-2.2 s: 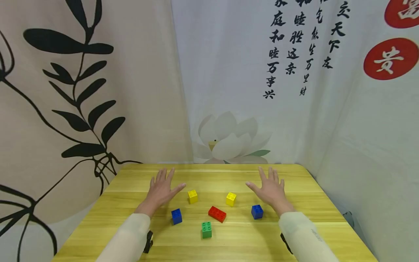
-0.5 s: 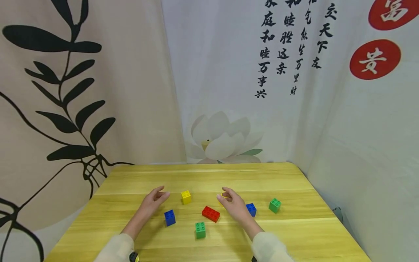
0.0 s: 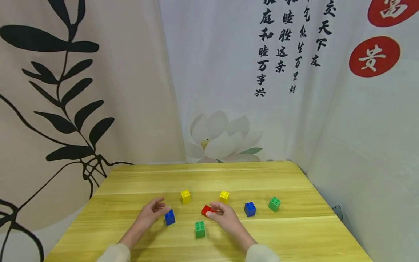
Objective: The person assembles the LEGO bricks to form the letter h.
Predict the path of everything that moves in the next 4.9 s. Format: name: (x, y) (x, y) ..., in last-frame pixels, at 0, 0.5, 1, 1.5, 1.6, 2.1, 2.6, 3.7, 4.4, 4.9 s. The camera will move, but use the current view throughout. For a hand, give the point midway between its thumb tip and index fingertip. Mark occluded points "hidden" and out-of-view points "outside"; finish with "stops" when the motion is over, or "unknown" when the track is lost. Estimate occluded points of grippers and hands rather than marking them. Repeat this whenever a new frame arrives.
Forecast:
blue square brick: (170, 218) (170, 218) (170, 217) (169, 216) (169, 217) (170, 214) (177, 206) (187, 216) stops
green square brick: (200, 229) (200, 229) (200, 229) (197, 225) (197, 224) (191, 224) (188, 223) (186, 226) stops
left hand: (163, 202) (164, 209) (164, 214) (165, 215) (165, 215) (165, 212) (172, 203) (183, 212) stops
right hand: (204, 208) (199, 223) (197, 225) (194, 222) (193, 222) (188, 222) stops

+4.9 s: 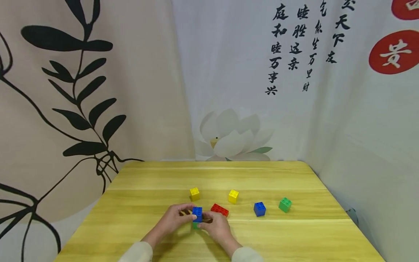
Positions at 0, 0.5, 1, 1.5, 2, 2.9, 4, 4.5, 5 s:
left hand: (193, 211) (190, 208) (186, 202) (190, 189) (203, 181) (228, 182) (252, 204) (255, 207) (254, 210)
right hand: (194, 220) (196, 218) (200, 214) (213, 202) (241, 186) (284, 184) (285, 201) (283, 203) (280, 202)

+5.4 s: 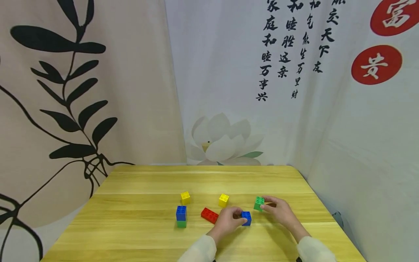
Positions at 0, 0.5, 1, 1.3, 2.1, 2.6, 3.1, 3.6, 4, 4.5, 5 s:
green square brick: (259, 204) (249, 210) (245, 213) stops
left hand: (242, 216) (241, 219) (241, 219) (241, 218) (240, 219) (235, 211) (229, 198) (215, 185) (203, 180) (193, 179) (183, 185)
right hand: (257, 201) (246, 207) (242, 210) (242, 210) (242, 211) (241, 210) (243, 200) (237, 192) (227, 187) (213, 194) (209, 208)

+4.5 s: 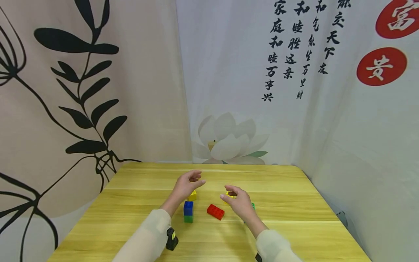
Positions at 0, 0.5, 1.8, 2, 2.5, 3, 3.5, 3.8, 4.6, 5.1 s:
blue square brick: (189, 208) (189, 208) (189, 208) (189, 208) (189, 208) (191, 208) (196, 208) (201, 208) (215, 207) (225, 207)
green square brick: (189, 219) (189, 219) (189, 219) (189, 219) (188, 219) (190, 219) (195, 219) (201, 219) (213, 217) (224, 217)
long red brick: (215, 212) (215, 212) (216, 211) (216, 211) (217, 212) (216, 205) (218, 195) (223, 190) (241, 186) (246, 190)
left hand: (199, 176) (190, 181) (184, 199) (184, 201) (184, 203) (186, 204) (192, 205) (197, 204) (210, 204) (221, 204)
right hand: (219, 191) (215, 204) (216, 213) (216, 214) (216, 214) (215, 207) (218, 197) (223, 192) (241, 187) (246, 191)

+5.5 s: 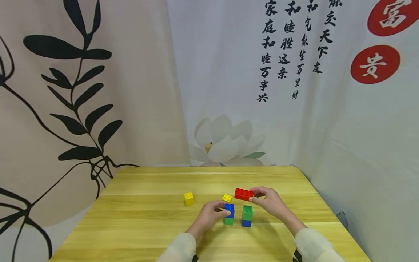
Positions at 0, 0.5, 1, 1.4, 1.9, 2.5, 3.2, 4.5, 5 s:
long red brick: (244, 194) (242, 201) (240, 204) stops
right hand: (245, 195) (242, 200) (240, 203) stops

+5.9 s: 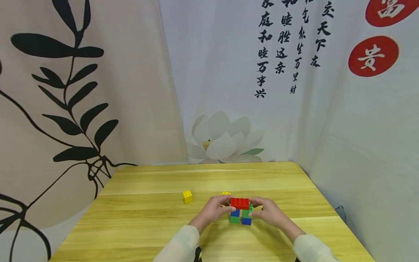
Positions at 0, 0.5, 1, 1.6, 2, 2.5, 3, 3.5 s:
blue square brick: (235, 213) (235, 213) (233, 213) (231, 213) (219, 214) (203, 215) stops
green square brick: (234, 220) (234, 220) (233, 220) (230, 220) (218, 221) (203, 223) stops
blue square brick: (246, 221) (246, 222) (245, 221) (244, 222) (231, 222) (216, 222) stops
green square brick: (247, 213) (247, 215) (246, 214) (244, 215) (231, 214) (216, 215) stops
long red brick: (240, 204) (240, 204) (239, 204) (236, 204) (223, 205) (208, 206) stops
left hand: (232, 203) (232, 203) (231, 204) (228, 205) (216, 205) (201, 207) stops
right hand: (243, 206) (241, 203) (239, 205) (238, 205) (225, 205) (210, 206) (208, 206) (210, 201)

